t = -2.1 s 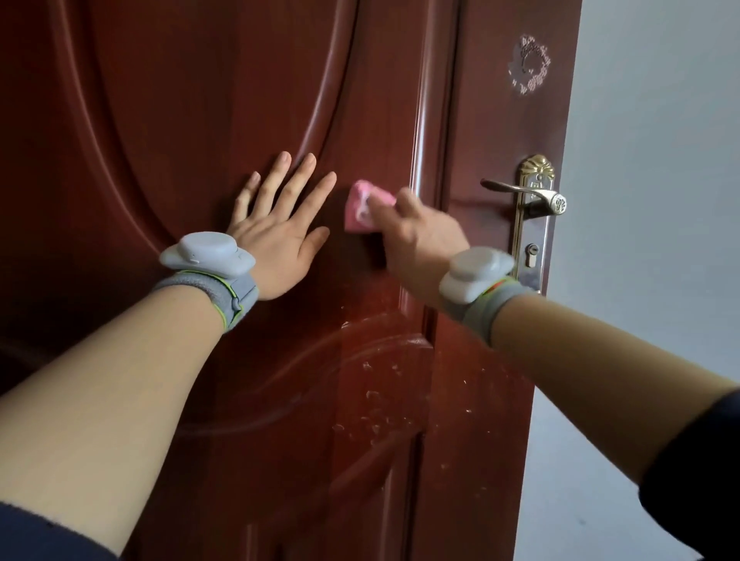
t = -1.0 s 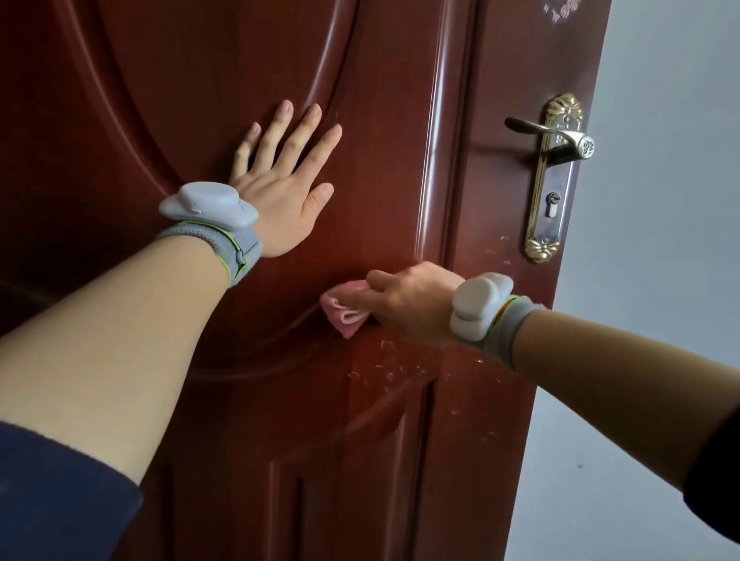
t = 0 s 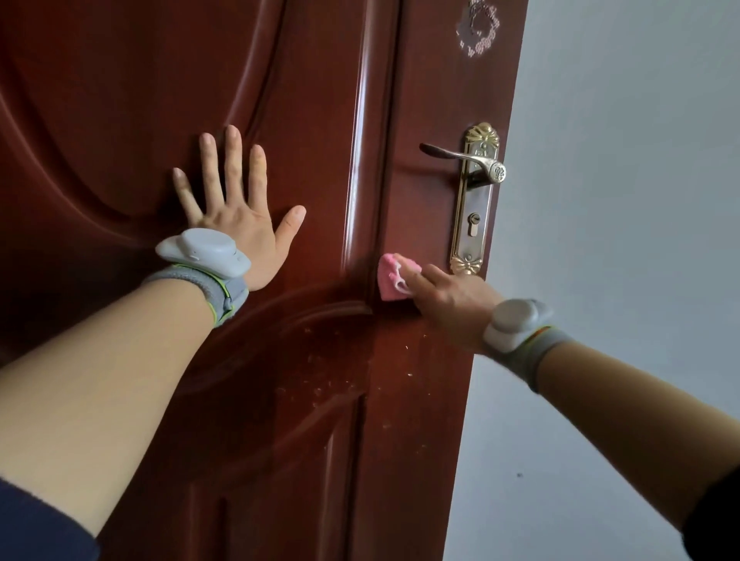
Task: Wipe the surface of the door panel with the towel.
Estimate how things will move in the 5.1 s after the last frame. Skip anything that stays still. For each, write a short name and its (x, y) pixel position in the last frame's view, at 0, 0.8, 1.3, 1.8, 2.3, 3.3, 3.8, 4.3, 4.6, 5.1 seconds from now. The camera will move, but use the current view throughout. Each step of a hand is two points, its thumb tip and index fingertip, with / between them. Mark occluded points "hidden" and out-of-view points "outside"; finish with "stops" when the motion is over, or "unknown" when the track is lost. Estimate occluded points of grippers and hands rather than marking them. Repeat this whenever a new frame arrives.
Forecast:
pink towel: (394, 278) (409, 241) (344, 285) (298, 366) (281, 345) (338, 411) (334, 411) (321, 404) (304, 394) (352, 289)
left hand: (296, 205)/(248, 143) (298, 206)/(252, 144) (289, 229)/(257, 154) (279, 249)/(254, 176) (271, 259)/(248, 189) (287, 262)/(240, 204) (287, 262)/(240, 202) (288, 265)/(241, 205) (286, 265)/(240, 207) (283, 282)/(240, 225)
right hand: (430, 301)/(394, 256) (428, 266)/(417, 217) (375, 312)/(344, 267) (320, 377)/(275, 346) (310, 346)/(263, 319) (364, 390)/(315, 379) (354, 392)/(311, 380) (345, 397)/(309, 375) (335, 409)/(298, 377) (364, 309)/(344, 268)

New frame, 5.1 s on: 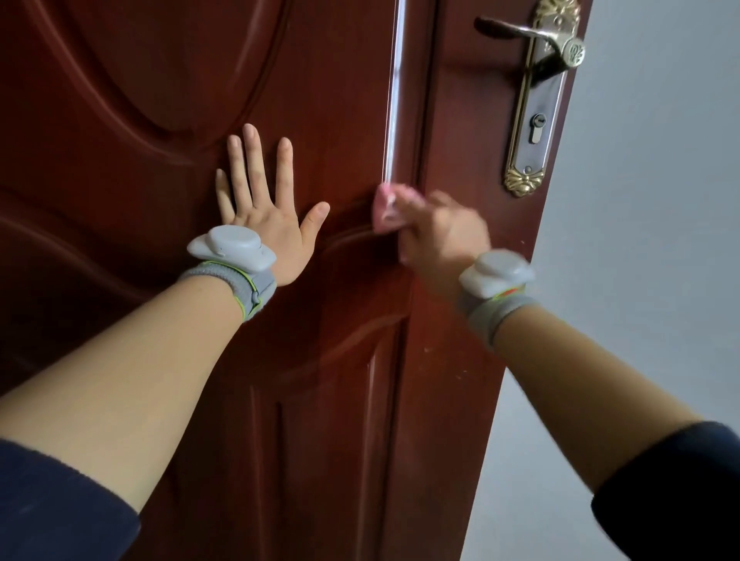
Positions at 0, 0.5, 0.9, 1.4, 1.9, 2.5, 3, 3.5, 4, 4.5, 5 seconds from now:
pink towel: (393, 207) (444, 193) (469, 160) (569, 132) (546, 171) (522, 222) (511, 214) (488, 247) (489, 299) (456, 323) (439, 375)
left hand: (322, 201)/(277, 139) (321, 203)/(276, 144) (321, 203)/(278, 139) (441, 172)/(410, 92) (457, 169)/(416, 93) (456, 177)/(418, 101) (443, 197)/(415, 123) (435, 208)/(415, 136) (433, 211)/(412, 144) stops
right hand: (405, 229)/(385, 185) (456, 212)/(434, 167) (491, 174)/(465, 126) (596, 136)/(569, 144) (563, 187)/(551, 181) (541, 231)/(515, 210) (529, 224)/(509, 204) (505, 261)/(478, 233) (507, 316)/(478, 288) (476, 332)/(445, 312) (455, 369)/(419, 351)

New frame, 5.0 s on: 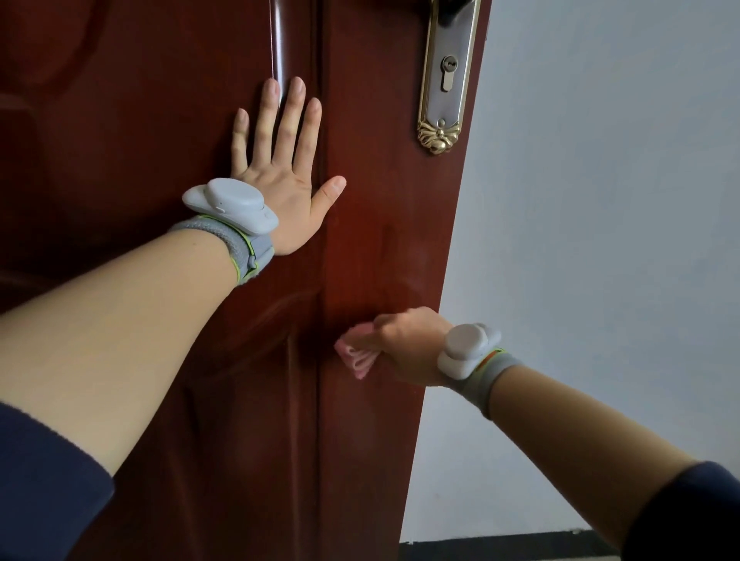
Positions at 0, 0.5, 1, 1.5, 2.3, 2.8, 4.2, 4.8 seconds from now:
pink towel: (357, 350) (351, 367) (394, 391) (400, 413) (334, 349) (326, 278) (300, 406) (335, 198)
left hand: (339, 172)/(311, 94) (339, 172)/(310, 95) (341, 172)/(311, 97) (339, 177)/(308, 116) (329, 186)/(314, 117) (291, 229)/(305, 175) (270, 247)/(282, 186) (265, 242)/(276, 183)
right hand: (374, 344)/(336, 326) (367, 359)/(329, 339) (410, 389)/(372, 377) (421, 416)/(385, 402) (352, 359)/(328, 327) (338, 298)/(324, 257) (316, 396)/(288, 387) (349, 220)/(324, 172)

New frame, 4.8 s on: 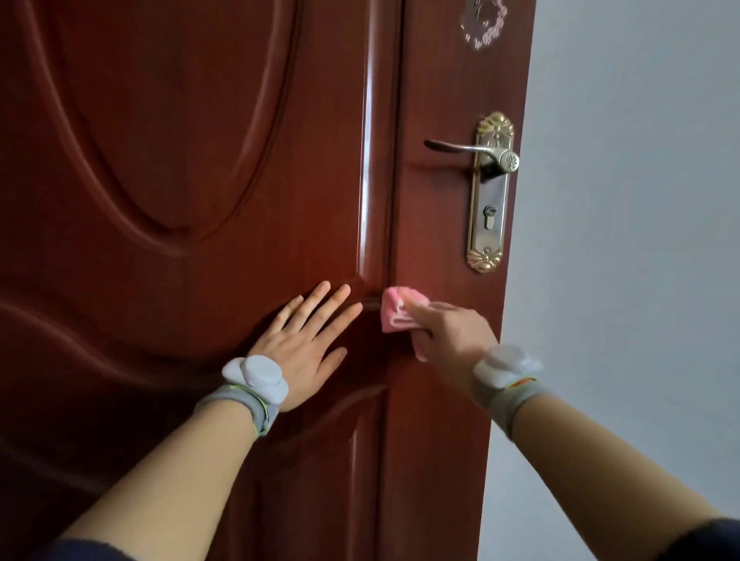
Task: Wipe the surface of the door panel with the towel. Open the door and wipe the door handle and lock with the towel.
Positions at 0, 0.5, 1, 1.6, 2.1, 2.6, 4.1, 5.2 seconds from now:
pink towel: (401, 310) (411, 237) (506, 145) (607, 123) (594, 83) outside hidden hidden
red-brown wooden door: (231, 254) (231, 254) (231, 254) (220, 264) (148, 272) (12, 294) hidden hidden
left hand: (341, 346)/(352, 297) (348, 213)/(346, 162) (406, 134)/(391, 91) (516, 159)/(502, 162) (561, 70)/(535, 121) unknown
right hand: (414, 328)/(392, 289) (433, 243)/(406, 215) (535, 142)/(517, 157) (630, 129)/(638, 141) (605, 87)/(617, 100) outside unknown

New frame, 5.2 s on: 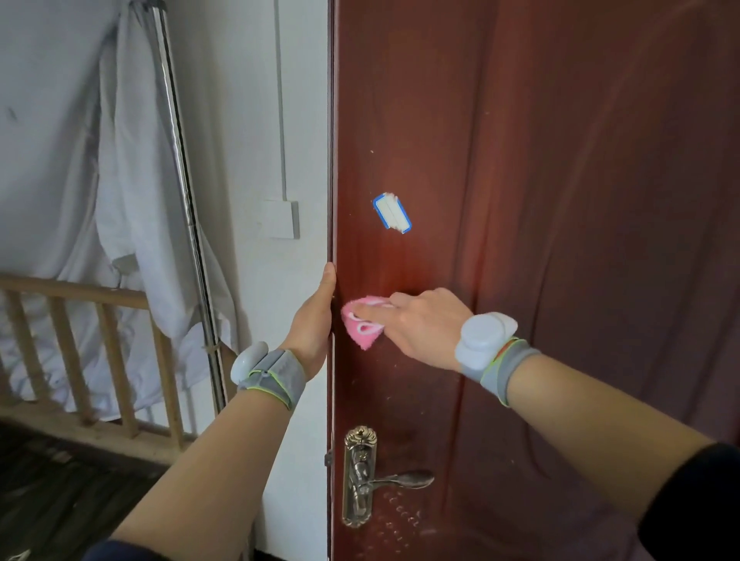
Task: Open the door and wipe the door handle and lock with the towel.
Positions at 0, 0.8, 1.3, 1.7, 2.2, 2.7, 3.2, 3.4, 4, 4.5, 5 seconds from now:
pink towel: (364, 320) (413, 237) (454, 261) (468, 274) (441, 295) (402, 306) (379, 334) (372, 380) (375, 321) (362, 368) (347, 398)
red-brown wooden door: (526, 283) (533, 274) (532, 287) (536, 292) (527, 304) (520, 308) (520, 316) (521, 316) (519, 320) (515, 329) (513, 330)
left hand: (339, 258)/(361, 279) (343, 269)/(351, 282) (337, 279)/(347, 288) (337, 278)/(339, 287) (340, 280)/(338, 282) (341, 280)/(339, 284) (347, 288)/(351, 285) (346, 289)/(359, 295) (350, 291)/(354, 310) stops
right hand: (397, 333)/(359, 315) (433, 248)/(409, 212) (469, 275)/(457, 238) (484, 288)/(471, 251) (463, 311)/(444, 274) (421, 320)/(397, 288) (396, 344)/(371, 318) (388, 375)/(354, 366) (399, 332)/(368, 306) (382, 377)/(351, 357) (372, 404)/(336, 387)

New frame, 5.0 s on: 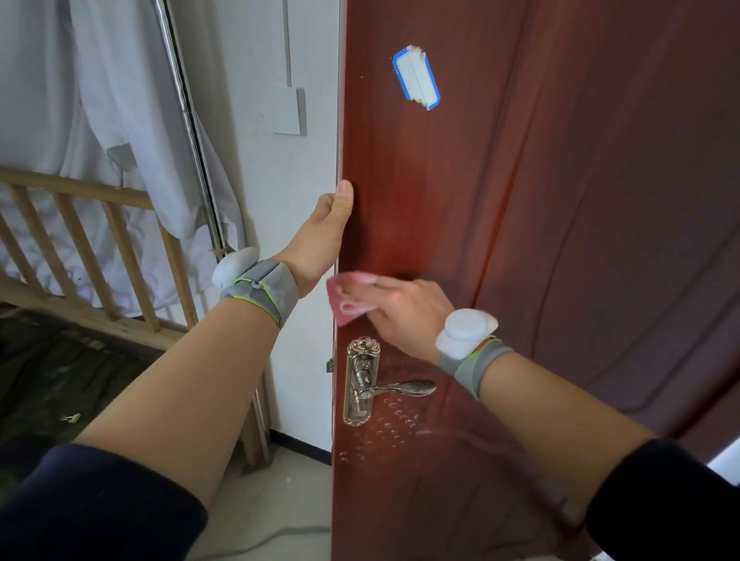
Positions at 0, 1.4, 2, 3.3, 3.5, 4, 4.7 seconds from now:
pink towel: (349, 296) (382, 331) (440, 336) (386, 342) (410, 361) (405, 370) (408, 370)
red-brown wooden door: (534, 231) (531, 245) (534, 254) (515, 263) stops
left hand: (350, 176)/(362, 203) (341, 219)/(349, 222) (338, 247)/(335, 244) (339, 245)/(334, 241) (339, 243)/(334, 239) (340, 244)/(337, 242) (340, 245)/(339, 244)
right hand: (374, 304)/(338, 285) (404, 336)/(366, 318) (460, 340)/(428, 319) (401, 339)/(374, 332) (423, 353)/(392, 353) (423, 360)/(411, 368) (431, 366)/(431, 375)

